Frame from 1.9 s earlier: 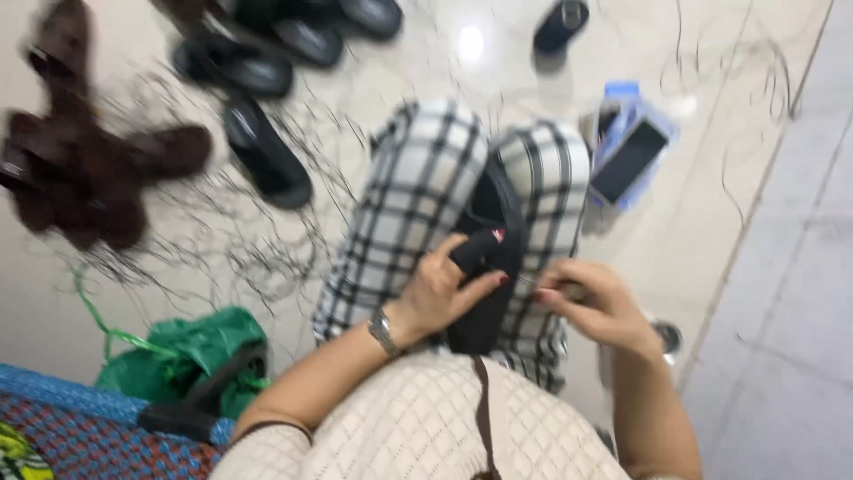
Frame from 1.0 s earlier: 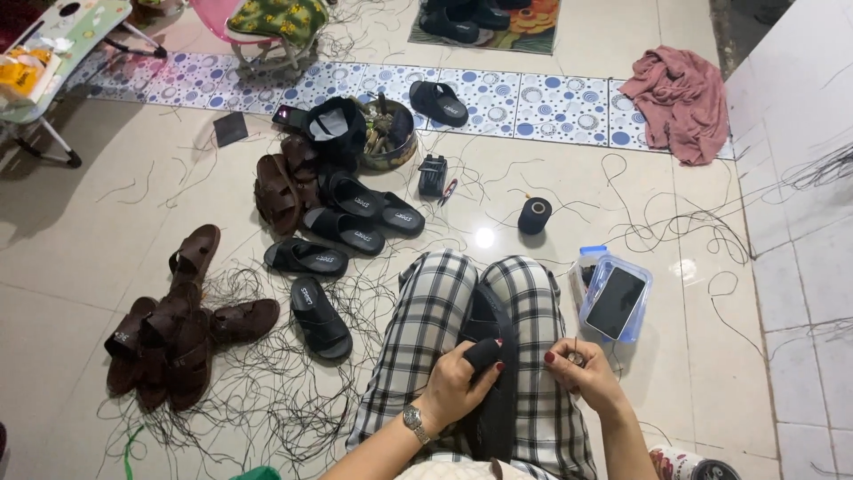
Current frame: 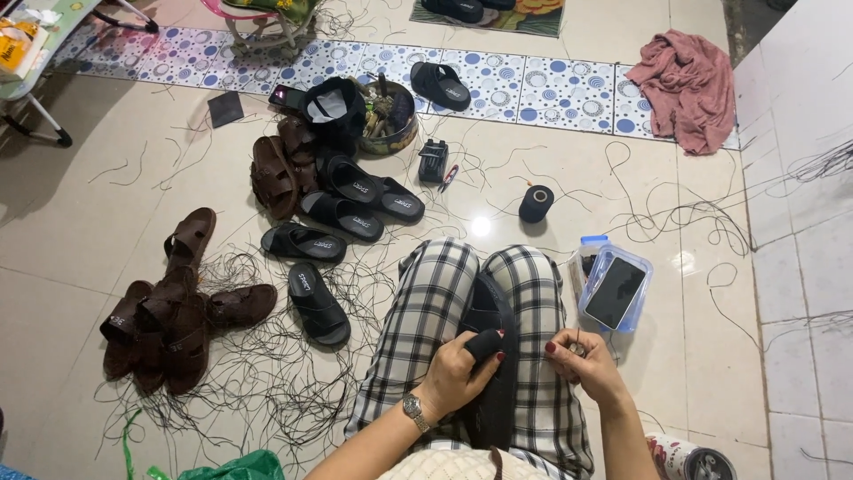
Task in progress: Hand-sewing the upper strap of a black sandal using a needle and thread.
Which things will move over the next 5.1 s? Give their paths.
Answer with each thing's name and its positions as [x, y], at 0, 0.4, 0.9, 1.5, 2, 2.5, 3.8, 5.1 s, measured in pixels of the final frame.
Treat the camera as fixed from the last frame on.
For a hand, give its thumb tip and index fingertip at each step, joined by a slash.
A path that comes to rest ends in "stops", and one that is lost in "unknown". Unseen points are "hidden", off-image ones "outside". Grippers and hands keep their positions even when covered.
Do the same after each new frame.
black slide sandal: [490, 360] [489, 359] [490, 358] [491, 359] [490, 359] [491, 360] [487, 340] [478, 336]
wooden-handled sewing awl: [577, 347] [577, 347] [578, 346] [577, 347] [577, 347] [578, 350] hidden [512, 351]
left hand: [498, 357]/[496, 337] [499, 356]/[497, 336] [499, 358]/[496, 338] [498, 357]/[495, 337] [499, 357]/[497, 335] [498, 364]/[498, 334] [393, 335]/[378, 307] [438, 410]/[431, 410]
right hand: [548, 348]/[555, 360] [549, 348]/[554, 358] [551, 348]/[553, 358] [550, 348]/[553, 358] [550, 347]/[555, 359] [551, 351]/[554, 361] [829, 387]/[827, 384] [503, 344]/[504, 299]

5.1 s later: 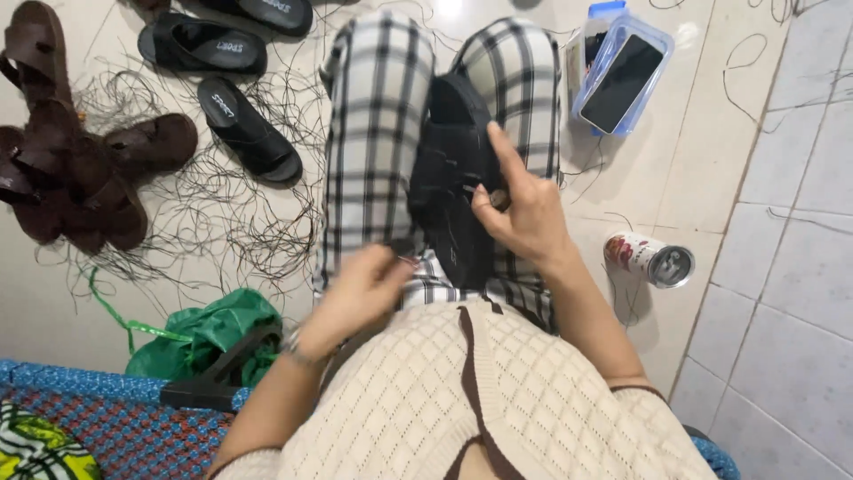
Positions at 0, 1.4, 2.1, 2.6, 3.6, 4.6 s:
wooden-handled sewing awl: [498, 197] [489, 109] [486, 216] [479, 214] [529, 223] [540, 169]
left hand: [410, 267]/[402, 265] [465, 223]/[465, 174] [461, 229]/[464, 207] [466, 218]/[465, 199] [186, 295]/[157, 302] [479, 148]/[452, 145]
right hand: [486, 188]/[491, 127] [469, 107]/[465, 81] [479, 203]/[471, 201] [484, 211]/[473, 208] [511, 231]/[507, 195] [541, 193]/[502, 167]

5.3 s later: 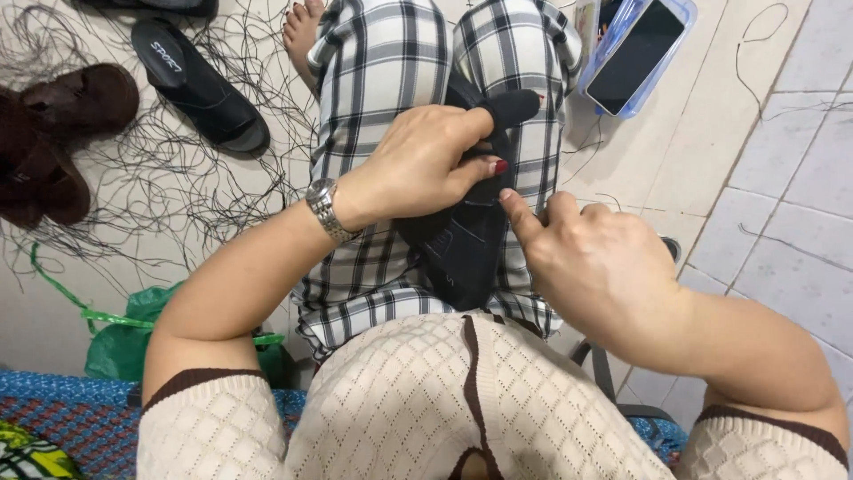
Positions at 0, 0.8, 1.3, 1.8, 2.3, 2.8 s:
wooden-handled sewing awl: [546, 213] [537, 227] [552, 269] stops
left hand: [492, 165]/[466, 156] [498, 161]/[478, 149] [417, 196]/[434, 144] [383, 266]/[359, 276] [403, 291]/[399, 280] [405, 280]/[398, 283]
right hand: [565, 237]/[510, 189] [555, 235]/[509, 191] [458, 298]/[414, 248] [668, 433]/[680, 411] [412, 281]/[414, 277] [461, 234]/[451, 234]

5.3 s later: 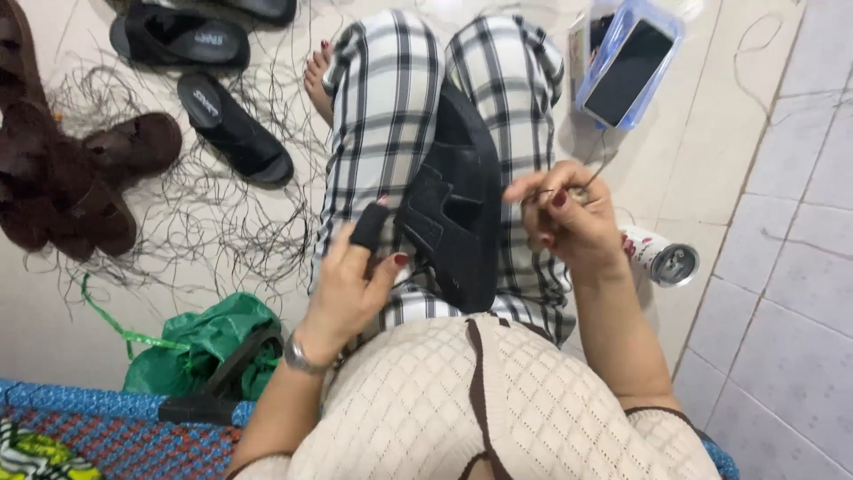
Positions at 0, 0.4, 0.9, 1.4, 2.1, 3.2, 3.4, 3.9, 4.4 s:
black slide sandal: [456, 197] [456, 197] [468, 187] [471, 188] [459, 187] stops
wooden-handled sewing awl: [576, 196] [576, 166] [549, 177] [555, 178] [538, 185] [543, 200] [516, 188] [538, 195] [579, 208]
black sewing thread: [596, 173] [583, 149] [542, 196] [532, 197] hidden [415, 285] [433, 270] [477, 231] [522, 192]
left hand: [397, 261]/[386, 232] [335, 284]/[332, 296] [477, 278]/[438, 209] [499, 230]/[446, 199] [476, 229]/[454, 153] [409, 285]/[409, 297] [417, 260]/[405, 267] [430, 248]/[434, 241] [363, 252]/[356, 232]
right hand: [552, 190]/[547, 196] [543, 165]/[545, 160] [537, 210]/[507, 180] [563, 211]/[507, 174] [520, 180]/[501, 177] [432, 257]/[427, 253] [510, 187]/[497, 171] [580, 202]/[535, 187] [528, 222]/[547, 175]

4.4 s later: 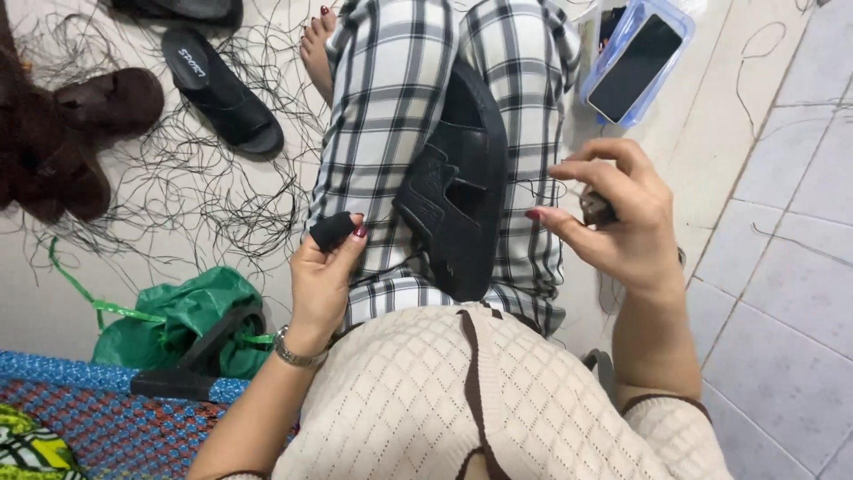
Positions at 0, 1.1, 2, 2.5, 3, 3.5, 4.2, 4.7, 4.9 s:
wooden-handled sewing awl: [594, 205] [608, 248] [590, 209] [580, 189] [570, 190] [562, 173] [537, 174] [547, 182] [552, 186]
black sewing thread: [530, 185] [543, 215] [524, 194] [514, 183] hidden hidden hidden hidden hidden
left hand: [360, 237]/[353, 216] [369, 240]/[359, 220] [248, 243]/[232, 230] [403, 268]/[382, 276] [241, 215]/[238, 213] [487, 137]/[431, 137] [501, 134]/[454, 134] [487, 135]/[452, 138] [412, 211]/[415, 173]
right hand: [537, 216]/[560, 169] [565, 249]/[575, 250] unknown

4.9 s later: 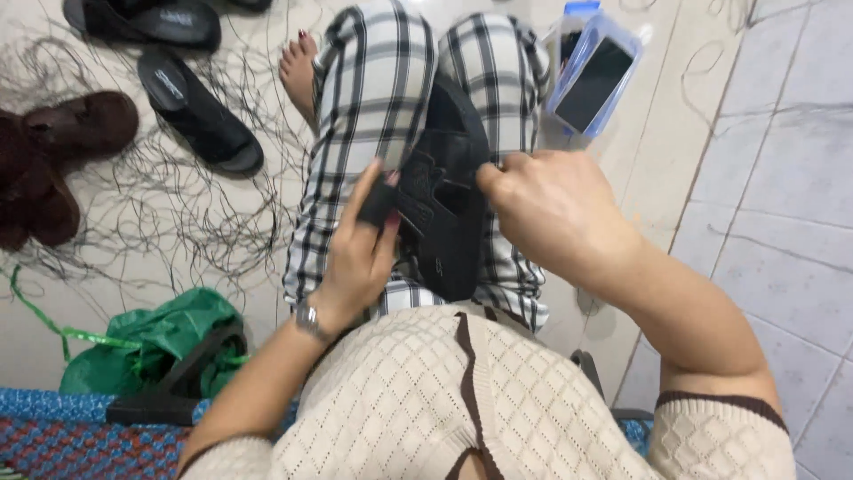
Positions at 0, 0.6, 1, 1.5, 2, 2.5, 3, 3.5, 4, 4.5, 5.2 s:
wooden-handled sewing awl: [524, 181] [538, 190] [504, 172] [644, 205] [551, 214] [635, 181] [557, 193] [552, 165] [543, 180] [539, 174] [522, 174]
black sewing thread: hidden [401, 271] [463, 232] [549, 178] [501, 203] [469, 224] [437, 245] [405, 266] hidden hidden hidden
left hand: [396, 213]/[398, 177] [397, 285]/[395, 277] [421, 245]/[411, 243] [410, 237]/[409, 224] [366, 246]/[357, 228] [311, 257]/[302, 238] [389, 263]/[359, 271] [393, 293]/[367, 318] [321, 144]/[301, 162] [467, 149]/[403, 147] [471, 147]/[426, 148]
right hand: [509, 188]/[498, 190] [406, 273]/[407, 268] [497, 169]/[492, 166] [636, 211]/[629, 187] [508, 228]/[504, 230] [637, 153]/[613, 144] [568, 155]/[562, 140] [509, 160]/[510, 170] [526, 197]/[501, 161] [531, 193]/[493, 163] [527, 206]/[482, 166]

